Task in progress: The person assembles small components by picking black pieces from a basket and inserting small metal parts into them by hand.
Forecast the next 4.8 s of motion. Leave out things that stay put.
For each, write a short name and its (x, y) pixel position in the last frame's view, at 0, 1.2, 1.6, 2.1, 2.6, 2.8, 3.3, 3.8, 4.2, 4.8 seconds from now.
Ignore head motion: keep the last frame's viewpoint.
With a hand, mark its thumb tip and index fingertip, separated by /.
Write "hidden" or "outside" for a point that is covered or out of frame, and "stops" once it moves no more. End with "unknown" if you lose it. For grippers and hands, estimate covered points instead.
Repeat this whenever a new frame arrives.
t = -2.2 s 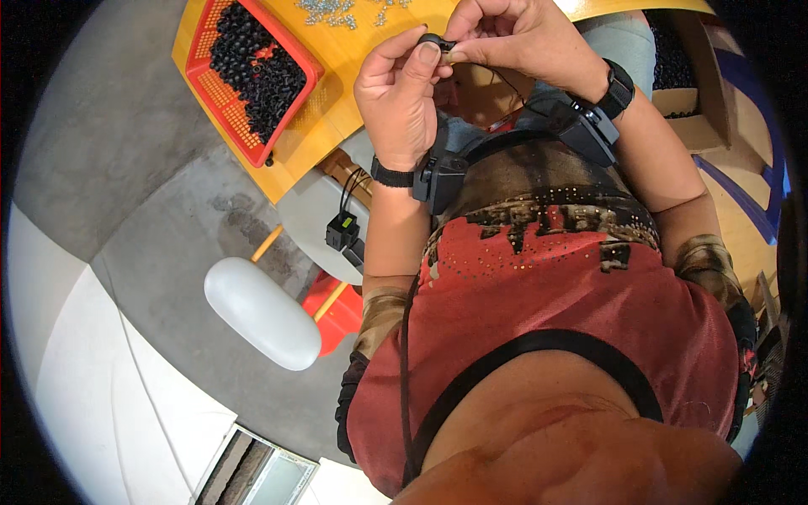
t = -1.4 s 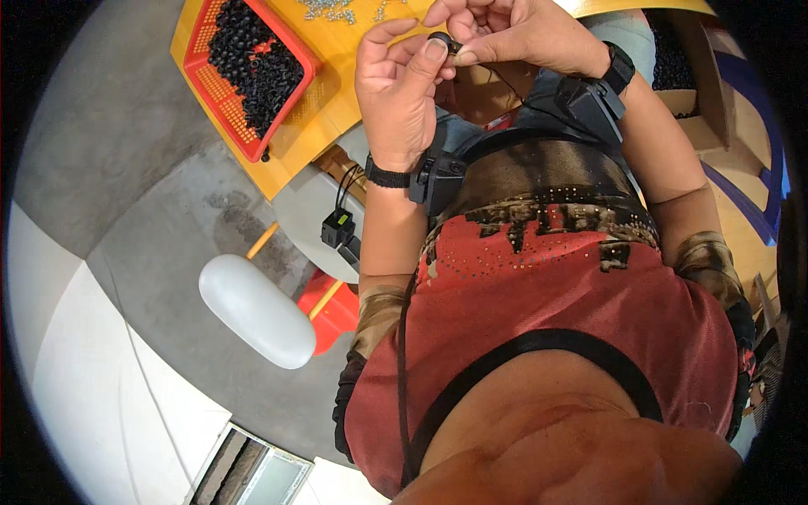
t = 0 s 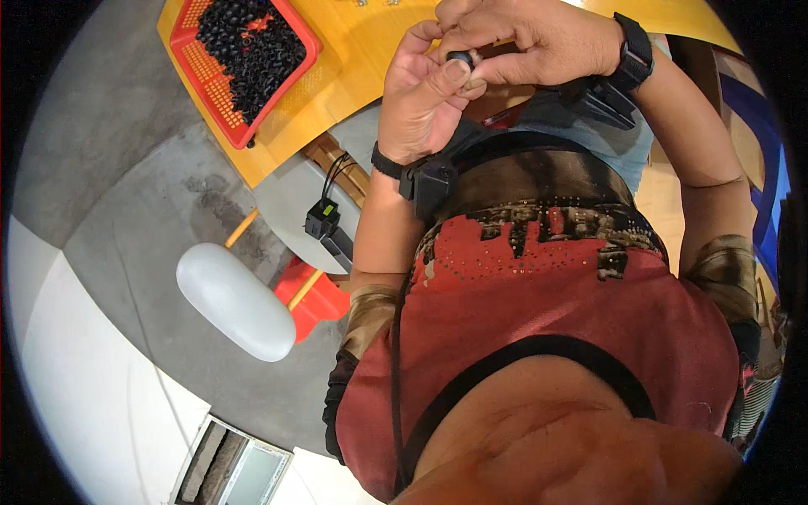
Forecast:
small black plastic cord stopper: (461, 59) (474, 83) (475, 87) (469, 79) (473, 83) (440, 61) (414, 43) (412, 48) (430, 42) (441, 49)
left hand: (458, 69)/(443, 26) (457, 93)/(471, 43) (458, 88)/(470, 39) (456, 78)/(456, 29) (458, 87)/(461, 34) (427, 66)/(437, 25) (387, 46)/(406, 30) (381, 54)/(408, 33) (394, 46)/(423, 28) (413, 51)/(431, 36)
right hand: (474, 87)/(449, 70) (484, 116)/(464, 97) (488, 116)/(466, 103) (477, 104)/(459, 86) (480, 106)/(460, 91) (447, 83)/(413, 57) (417, 55)/(396, 34) (431, 64)/(407, 35) (437, 54)/(419, 29) (454, 58)/(430, 40)

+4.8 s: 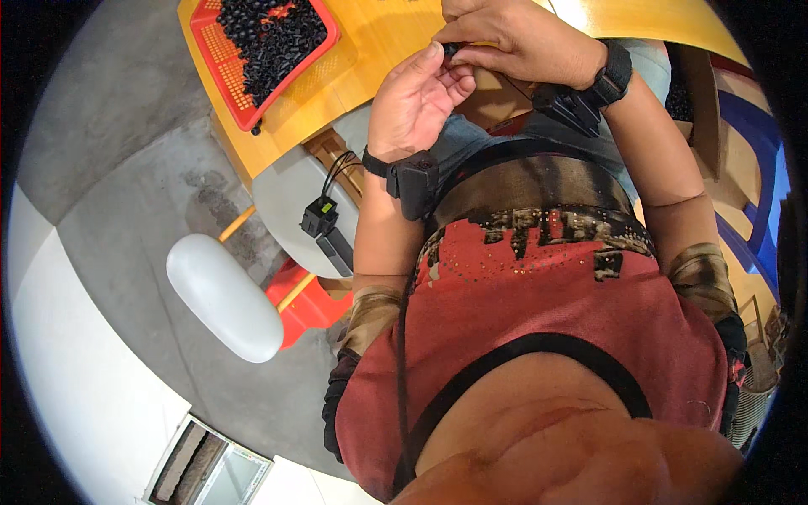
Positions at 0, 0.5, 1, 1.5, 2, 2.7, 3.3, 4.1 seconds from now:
small black plastic cord stopper: (449, 50) (449, 48) (458, 56) (437, 46) (441, 40) (468, 4) hidden hidden
left hand: (424, 50)/(441, 39) (423, 65)/(456, 31) (442, 80)/(453, 37) (408, 57)/(438, 35) (418, 45)/(442, 27) (423, 12)/(458, 10) (394, 33)/(407, 22) (399, 35)/(412, 21)
right hand: (461, 59)/(441, 41) (436, 77)/(390, 13) (417, 75)/(405, 58) (452, 66)/(419, 31) (458, 53)/(438, 29) (481, 12)/outside unknown

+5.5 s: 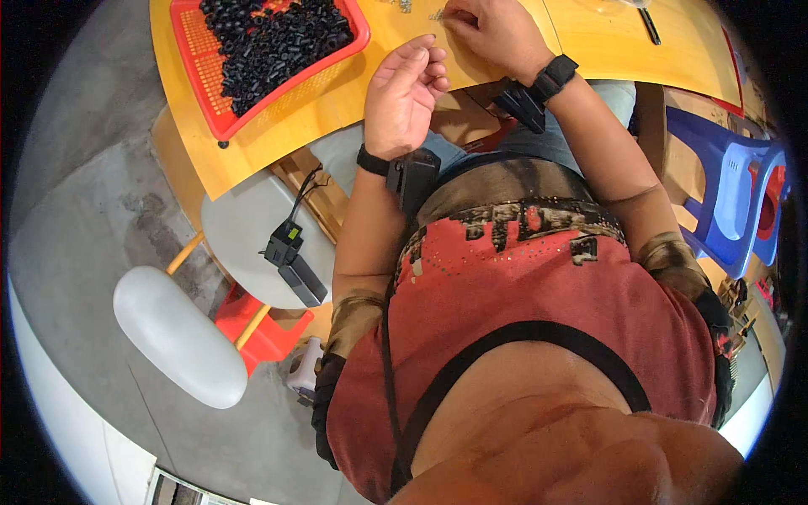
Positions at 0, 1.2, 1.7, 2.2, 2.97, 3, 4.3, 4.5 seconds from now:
small metal spring: (436, 16) (431, 20) (441, 25) (438, 28) (437, 34) (437, 34) hidden hidden
left hand: (419, 55)/(429, 40) (436, 51)/(422, 35) (444, 51)/(437, 27) (438, 52)/(429, 33) (440, 51)/(429, 32) (440, 52)/(430, 32) (478, 70)/(473, 42) (472, 78)/(469, 48)
right hand: (452, 20)/(455, 14) (442, 22)/(445, 18) (451, 29)/(454, 24) (470, 27)/(473, 22) (455, 13)/outside (452, 14)/outside outside outside

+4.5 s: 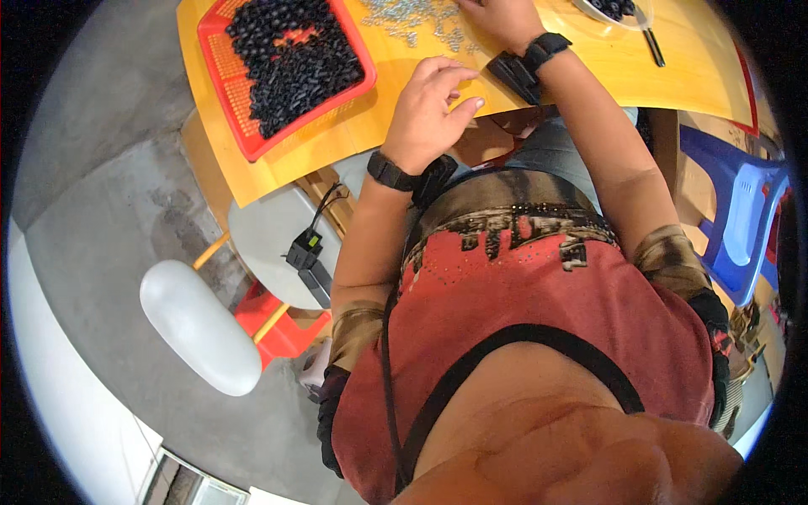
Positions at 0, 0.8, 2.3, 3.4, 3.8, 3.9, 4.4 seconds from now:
small black plastic cap: hidden hidden (414, 109) (435, 70) (443, 77) (444, 79) (455, 85)
small metal spring: hidden (476, 69) (470, 66) (472, 74) (473, 79) (468, 81) (466, 84)
left hand: (479, 102)/(475, 74) (279, 86)/(278, 70) (408, 117)/(411, 94) (435, 77)/(428, 58) (451, 85)/(441, 68) (455, 87)/(446, 69) (460, 92)/(455, 76)
right hand: outside (481, 73)/(480, 65) (477, 72)/(475, 68) (477, 79)/(479, 77) (479, 85)/(481, 80) (477, 85)/(478, 81) (471, 87)/(472, 83)

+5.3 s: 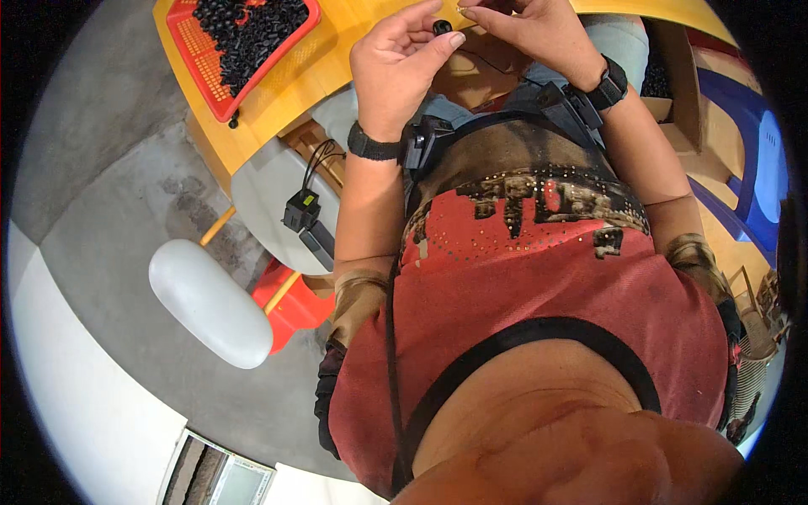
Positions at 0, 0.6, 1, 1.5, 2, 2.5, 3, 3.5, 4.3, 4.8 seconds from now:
small black plastic cap: (442, 28) (450, 23) (423, 10) (406, 11) (420, 13) (398, 19) (396, 10) (409, 5) (423, 17) (425, 14)
left hand: (452, 35)/(440, 11) (444, 33)/(439, 17) (410, 15)/outside (390, 18)/(396, 3) (393, 20)/(402, 6) (379, 23)/(387, 12) (377, 16)/(384, 1) (389, 12)/outside (406, 23)/outside (410, 18)/outside
right hand: (468, 14)/(467, 10) (462, 24)/(462, 15) (449, 26)/outside (439, 30)/(418, 9) outside outside outside outside outside outside

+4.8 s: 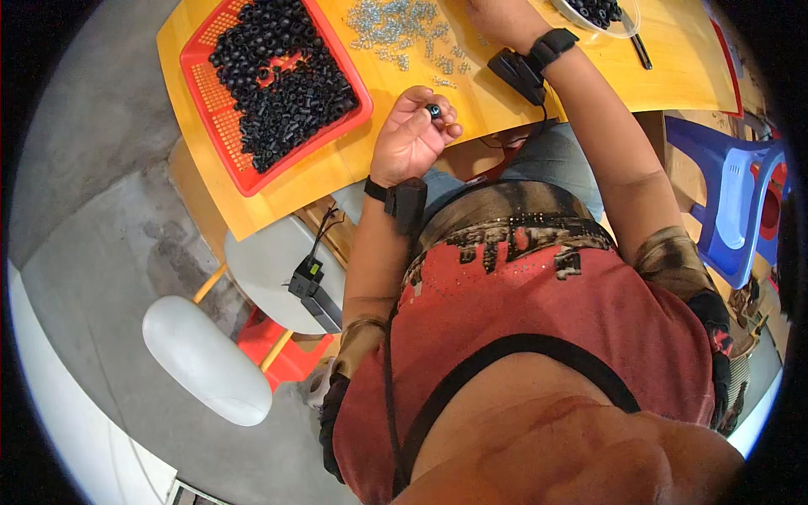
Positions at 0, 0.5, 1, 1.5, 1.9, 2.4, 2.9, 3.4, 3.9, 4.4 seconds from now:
small black plastic cap: (433, 112) (432, 114) (415, 116) stops
left hand: (421, 116)/(427, 93) (418, 118)/(421, 96) (402, 120)/(407, 97) (396, 122)/(399, 99) (398, 119)/(401, 101) (397, 116)/(399, 98) (394, 115)/(396, 99) (399, 113)/(402, 98) stops
right hand: outside (490, 46)/(483, 30) (457, 62)/(457, 54) (456, 75)/(455, 66) (453, 88)/(454, 84) (465, 61)/(460, 46) (457, 78)/(454, 66) (440, 78)/(435, 61) (468, 57)/(465, 37) (463, 51)/(458, 34)

